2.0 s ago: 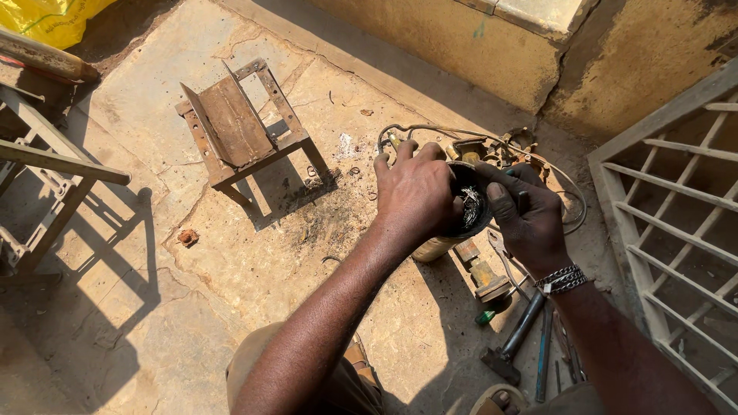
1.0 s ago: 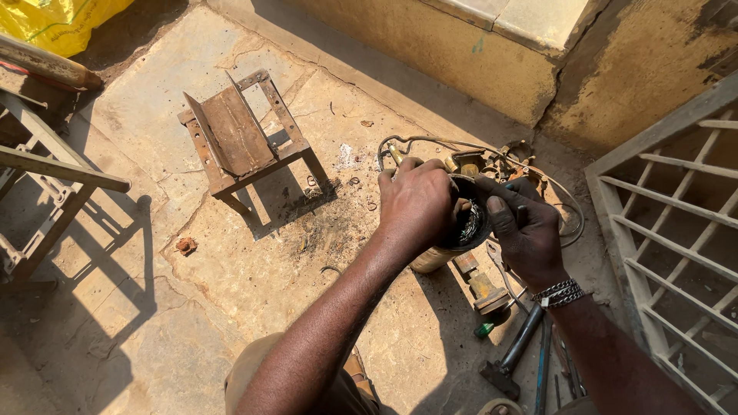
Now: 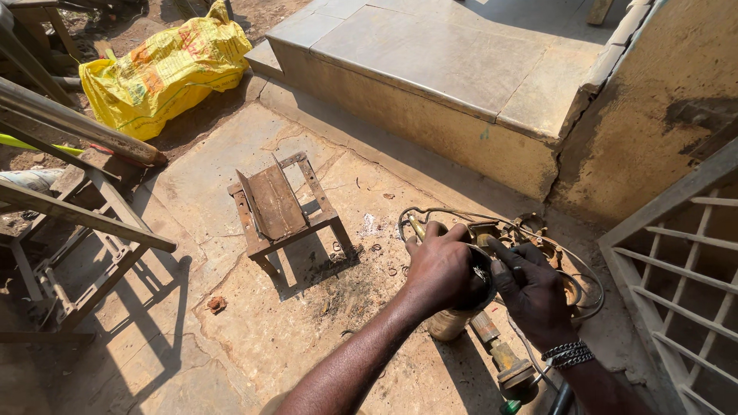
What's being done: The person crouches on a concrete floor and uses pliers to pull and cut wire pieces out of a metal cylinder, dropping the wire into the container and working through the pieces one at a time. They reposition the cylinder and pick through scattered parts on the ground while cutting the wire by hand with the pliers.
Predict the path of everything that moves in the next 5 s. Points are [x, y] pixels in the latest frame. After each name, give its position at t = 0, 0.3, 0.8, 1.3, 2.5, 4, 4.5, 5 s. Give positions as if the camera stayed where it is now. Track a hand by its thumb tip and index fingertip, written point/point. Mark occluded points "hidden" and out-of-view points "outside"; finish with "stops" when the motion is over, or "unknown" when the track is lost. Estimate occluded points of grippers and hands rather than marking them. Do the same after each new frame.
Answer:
metal cylinder with wire windings inside: [459, 305] [462, 301] [458, 292] [462, 303] [467, 281] [461, 281] [440, 283] [440, 283]
teal-handled cutting pliers: hidden hidden [503, 269] [492, 251] hidden [584, 255] [522, 237] [491, 235]
left hand: [476, 283]/[474, 270] [478, 284]/[477, 269] [435, 272]/[427, 265] [472, 261]/[459, 253] [467, 264]/[446, 237] [446, 251]/[466, 229] [503, 230]/[511, 191] [499, 193]/[497, 159]
right hand: [494, 265]/[492, 239] [494, 264]/[493, 238] [486, 258]/[479, 236] [488, 253]/[478, 233] [499, 265]/[489, 247] [602, 243]/[607, 240] [525, 238]/[530, 236] [608, 275]/[540, 286]

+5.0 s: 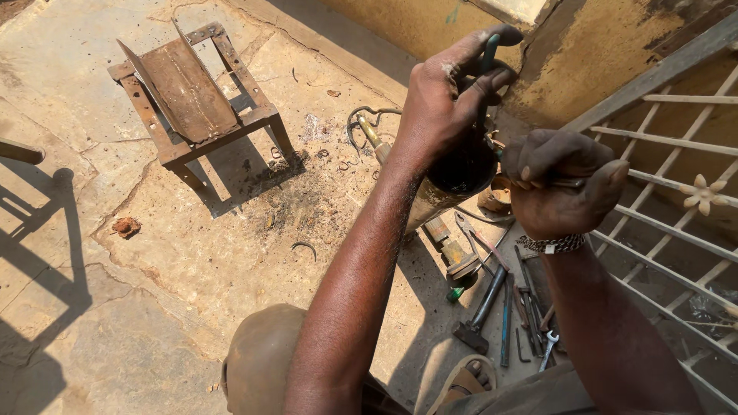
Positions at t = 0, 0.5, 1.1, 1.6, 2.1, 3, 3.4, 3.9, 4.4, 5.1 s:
teal-handled cutting pliers: [494, 124] [498, 126] [492, 134] [520, 154] [519, 152] [517, 148] [525, 151] [511, 159] [555, 148] [575, 138]
left hand: [506, 73]/[511, 26] [520, 77]/[527, 39] [509, 67]/[517, 83] [532, 94]/[519, 96] [525, 96]/[525, 99] [519, 125]/[538, 93] [526, 138]/[531, 80] [478, 88]/[428, 41] [496, 90]/[461, 51] [476, 128]/[482, 116]
right hand: [629, 160]/[540, 179] [649, 152]/[559, 187] [613, 163]/[558, 196] [557, 204]/[563, 219] [549, 206]/[567, 195] [542, 172]/[561, 101] [560, 158]/[532, 96] [570, 166]/[525, 124] [641, 143]/[567, 140] [670, 142]/[633, 105]

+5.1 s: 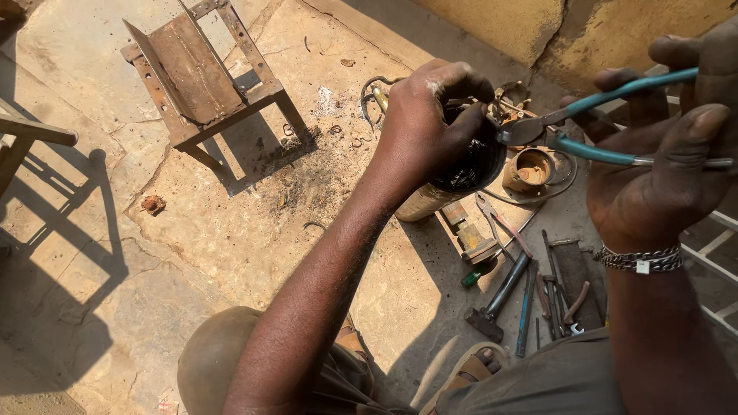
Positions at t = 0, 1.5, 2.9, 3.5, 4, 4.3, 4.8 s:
metal cylinder with wire windings inside: [450, 175] [441, 177] [438, 161] [434, 162] [425, 174] stops
teal-handled cutting pliers: [594, 124] [513, 174] [489, 197] [517, 197] [623, 131] [518, 117] [476, 111]
left hand: [480, 109]/[487, 94] [457, 120]/[457, 107] [418, 154]/[416, 109] [411, 84]/[433, 69] [609, 150]/[638, 69] [506, 40]/[494, 26] [467, 69]/[466, 29]
right hand: [719, 134]/[677, 81] [520, 159]/[514, 116] [490, 184]/[471, 168] [518, 171]/[514, 138] [723, 135]/[649, 136] [737, 193]/[646, 182] [617, 162]/[563, 190]

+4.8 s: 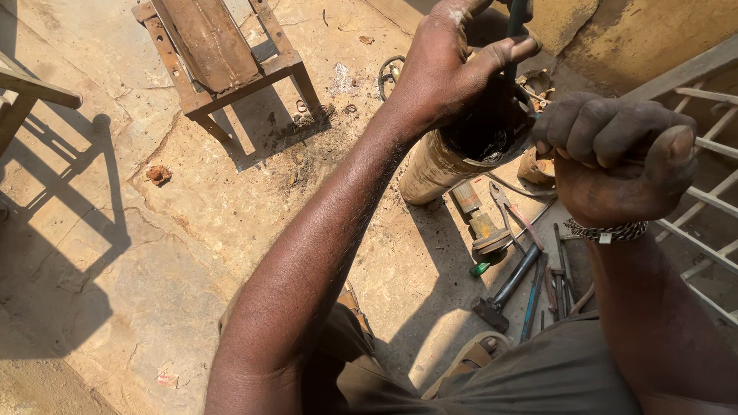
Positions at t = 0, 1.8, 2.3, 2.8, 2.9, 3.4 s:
teal-handled cutting pliers: [521, 86] [526, 88] [583, 110] [563, 49] [556, 74] [636, 77]
right hand: [687, 140]/[611, 173] [627, 140]/[619, 136] [630, 89]/[597, 121] [665, 71]/[564, 105] [658, 80]/[550, 110] outside/[669, 77]

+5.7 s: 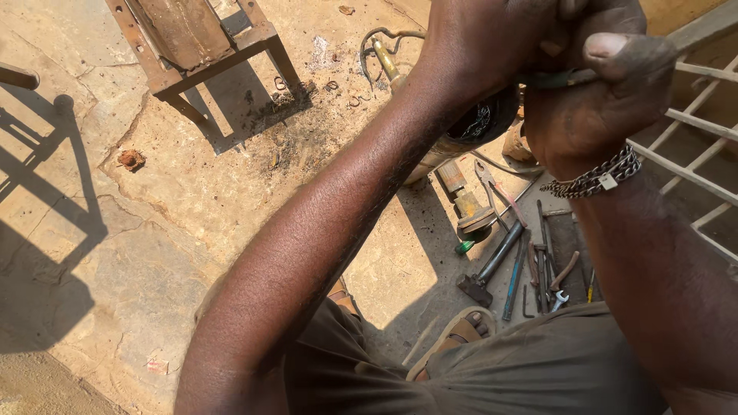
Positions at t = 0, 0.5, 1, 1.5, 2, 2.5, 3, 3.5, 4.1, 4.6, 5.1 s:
metal cylinder with wire windings inside: [464, 133] [464, 133] [464, 133] [454, 126] [470, 124] [462, 125] [456, 125] [453, 146] stops
teal-handled cutting pliers: [553, 76] [577, 53] [595, 56] [611, 58] [581, 90] [580, 109] [574, 107] [620, 93] [619, 82] [623, 84] [591, 99]
right hand: [623, 33]/[581, 53] [635, 12]/[583, 58] [570, 75]/[518, 74] outside/[672, 37] [657, 50]/[622, 67] [665, 75]/[621, 94] [675, 71]/[642, 71] [649, 92]/[727, 60] [722, 104]/outside outside outside

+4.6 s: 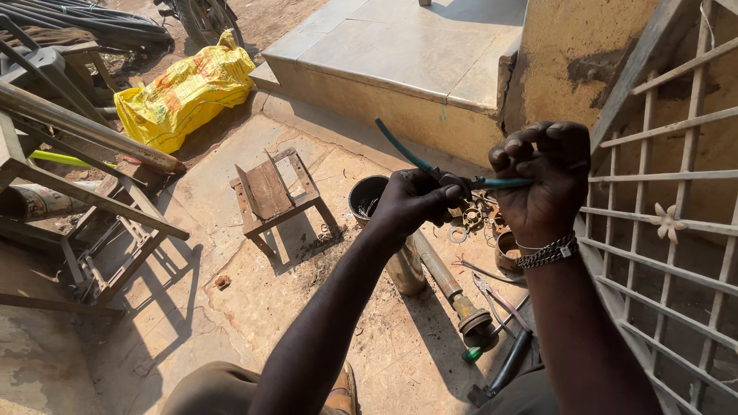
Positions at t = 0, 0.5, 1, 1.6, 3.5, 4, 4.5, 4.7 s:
metal cylinder with wire windings inside: [392, 240] [392, 240] [392, 240] [392, 240] [392, 240] [392, 240] [399, 222] [381, 214]
teal-handled cutting pliers: [455, 179] [455, 192] [455, 181] [470, 170] hidden [451, 180] [445, 187] [443, 195]
left hand: [458, 191]/[458, 187] [445, 221]/[430, 224] [477, 196]/[483, 199] [447, 173]/[460, 158] unknown
right hand: [524, 158]/[552, 137] [537, 158]/[551, 157] [550, 157]/[556, 166] [573, 152]/[578, 159] [446, 163]/[444, 184] [492, 141]/[481, 165] [475, 144]/[469, 163] [474, 144]/[469, 162]

